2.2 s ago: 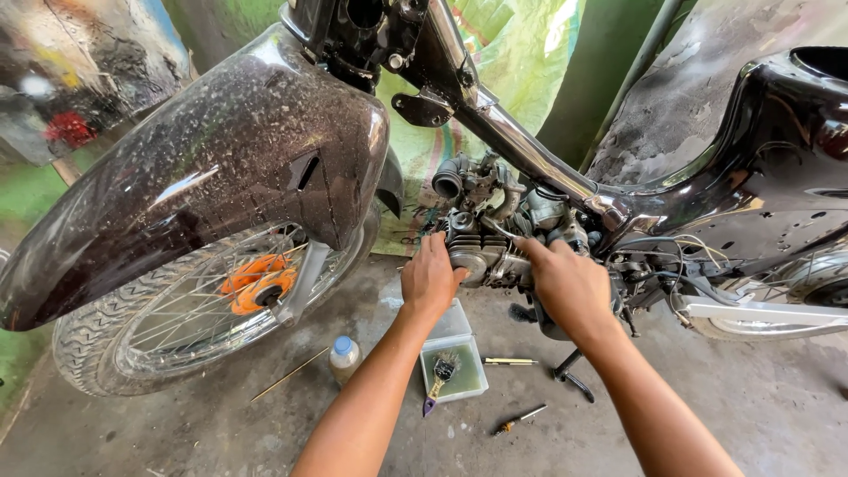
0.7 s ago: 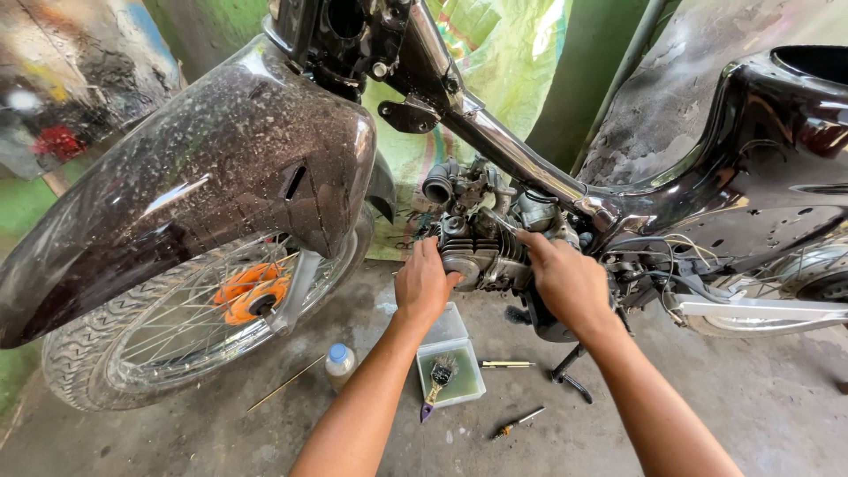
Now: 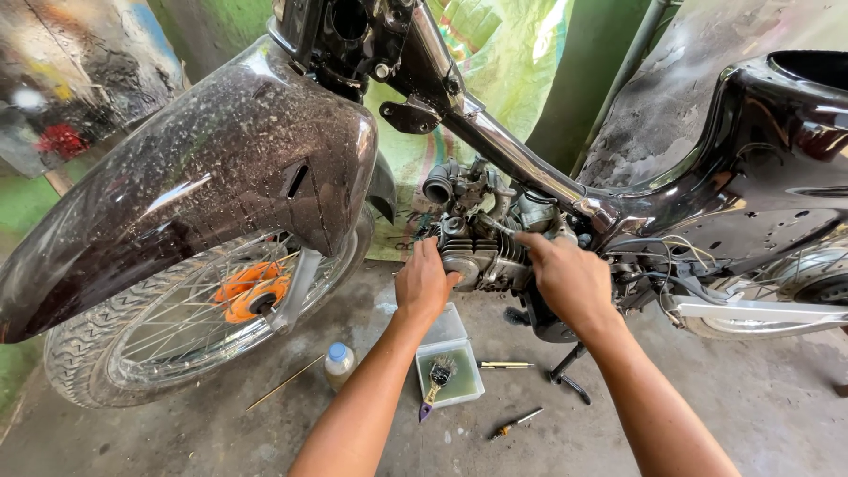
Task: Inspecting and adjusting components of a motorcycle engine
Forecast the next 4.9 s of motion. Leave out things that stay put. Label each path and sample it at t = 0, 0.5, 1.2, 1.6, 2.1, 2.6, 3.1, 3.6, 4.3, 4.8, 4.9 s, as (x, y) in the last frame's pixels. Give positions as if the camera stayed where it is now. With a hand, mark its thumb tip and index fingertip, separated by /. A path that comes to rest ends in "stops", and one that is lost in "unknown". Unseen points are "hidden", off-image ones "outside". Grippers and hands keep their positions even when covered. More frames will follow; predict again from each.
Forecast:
white toothbrush: (505, 231) (510, 208) (511, 207) (526, 211) (508, 210) (508, 215) (508, 217) (511, 207) (498, 193) (503, 202) (505, 198)
right hand: (532, 251)/(522, 238) (531, 225)/(514, 217) (537, 224)/(512, 213) (546, 236)/(535, 220) (504, 244)/(510, 214) (507, 255)/(510, 226) (507, 259)/(512, 230) (514, 247)/(516, 219) (505, 232)/(502, 207) (512, 240)/(510, 213) (509, 229)/(509, 202)

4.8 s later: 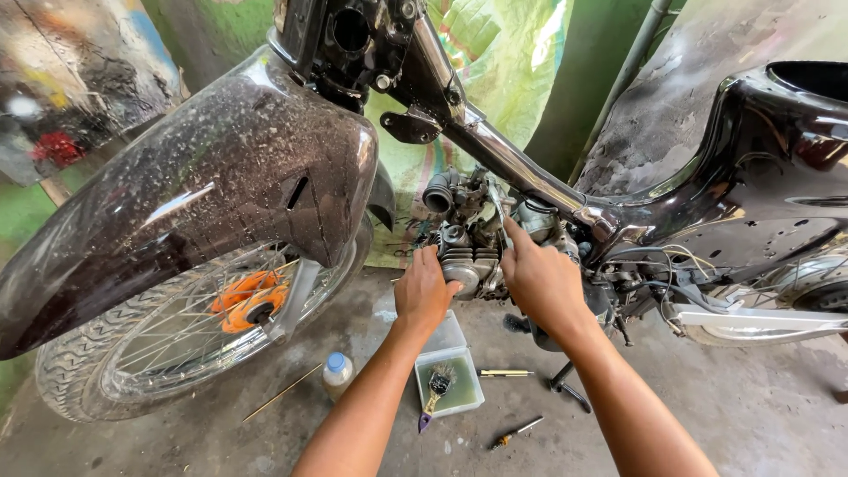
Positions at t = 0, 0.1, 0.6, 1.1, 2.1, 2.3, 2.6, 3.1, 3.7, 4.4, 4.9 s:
white toothbrush: (501, 215) (503, 210) (506, 210) (517, 220) (510, 216) (505, 221) (506, 210) (506, 213) (504, 218) stops

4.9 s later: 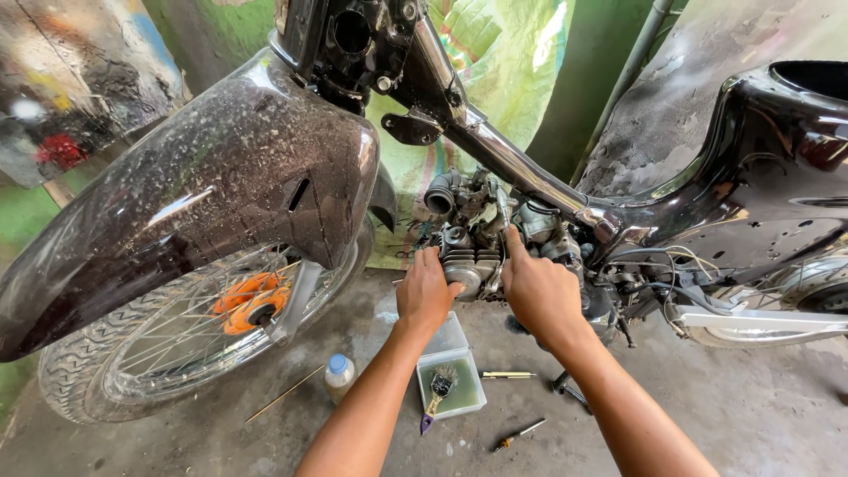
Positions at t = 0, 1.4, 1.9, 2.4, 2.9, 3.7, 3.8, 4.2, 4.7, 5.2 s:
white toothbrush: (506, 220) (507, 215) (503, 211) (493, 224) (471, 202) (478, 187) (476, 174) (472, 182) (477, 212) (486, 225)
right hand: (511, 264)/(511, 231) (517, 255)/(511, 222) (515, 251)/(510, 221) (509, 261)/(500, 227) (491, 239)/(478, 211) (488, 225)/(484, 203) (496, 211)/(487, 191) (489, 216)/(480, 198) (488, 256)/(486, 225) (500, 270)/(492, 236)

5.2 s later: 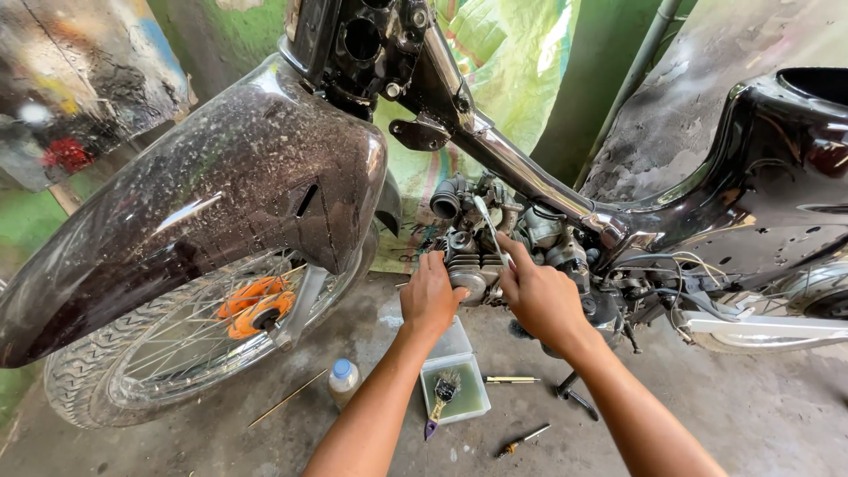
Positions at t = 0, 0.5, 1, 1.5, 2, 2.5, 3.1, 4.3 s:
white toothbrush: (492, 229) (472, 219) (486, 226) (511, 235) (474, 382) (478, 397) (491, 290) (503, 274)
left hand: (464, 292)/(441, 258) (462, 291)/(440, 256) (463, 291)/(440, 256) (464, 293)/(443, 259) (462, 295)/(441, 258) (457, 300)/(433, 250) (435, 304)/(430, 274) (450, 299)/(434, 261)
right hand: (506, 274)/(498, 241) (495, 251)/(483, 235) (511, 246)/(495, 230) (537, 265)/(525, 245) (493, 391)/(490, 386) (501, 411)/(487, 392) (515, 307)/(503, 292) (532, 289)/(520, 282)

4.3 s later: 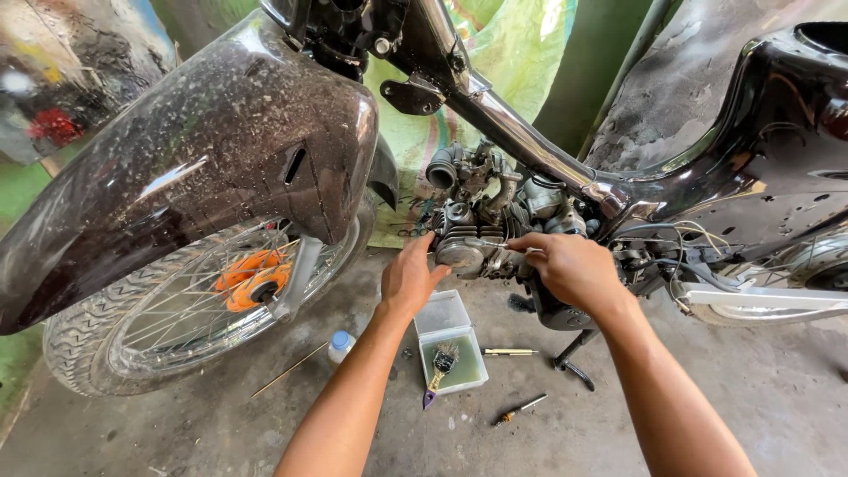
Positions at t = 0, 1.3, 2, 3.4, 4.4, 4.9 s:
white toothbrush: (498, 245) (467, 254) (486, 257) (514, 238) (471, 248) (475, 244)
left hand: (445, 272)/(429, 234) (429, 280)/(426, 239) (427, 273)/(426, 235) (439, 276)/(428, 237) (451, 265)/(430, 239) (452, 263)/(430, 237)
right hand: (528, 260)/(516, 253) (495, 265)/(481, 264) (512, 258)/(502, 255) (538, 227)/(524, 235) (497, 270)/(485, 252) (498, 267)/(486, 248)

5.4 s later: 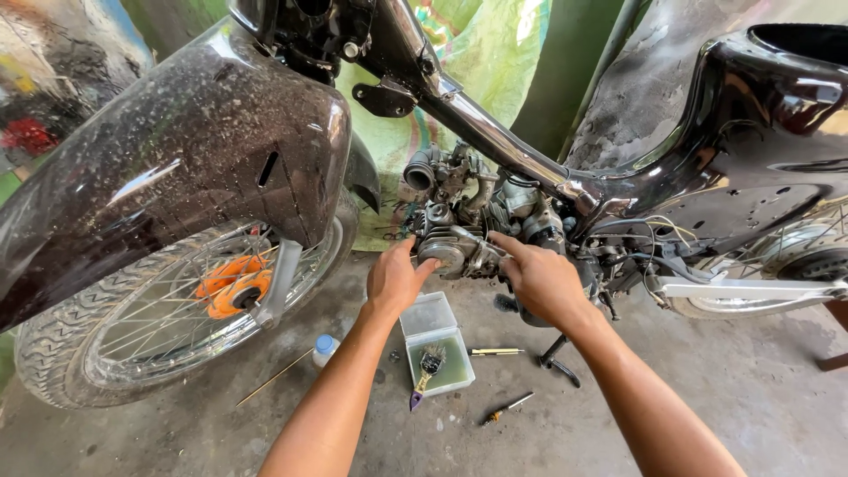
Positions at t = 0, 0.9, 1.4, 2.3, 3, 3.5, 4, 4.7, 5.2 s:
white toothbrush: (482, 242) (468, 235) (486, 236) (465, 228) (446, 216) (453, 219) (445, 217) (436, 228) (432, 221)
right hand: (508, 265)/(494, 237) (496, 256)/(483, 244) (510, 255)/(499, 243) (483, 250)/(476, 234) (468, 233)/(453, 225) (477, 240)/(468, 236) (464, 239)/(454, 229) (462, 250)/(451, 239) (459, 247)/(444, 228)

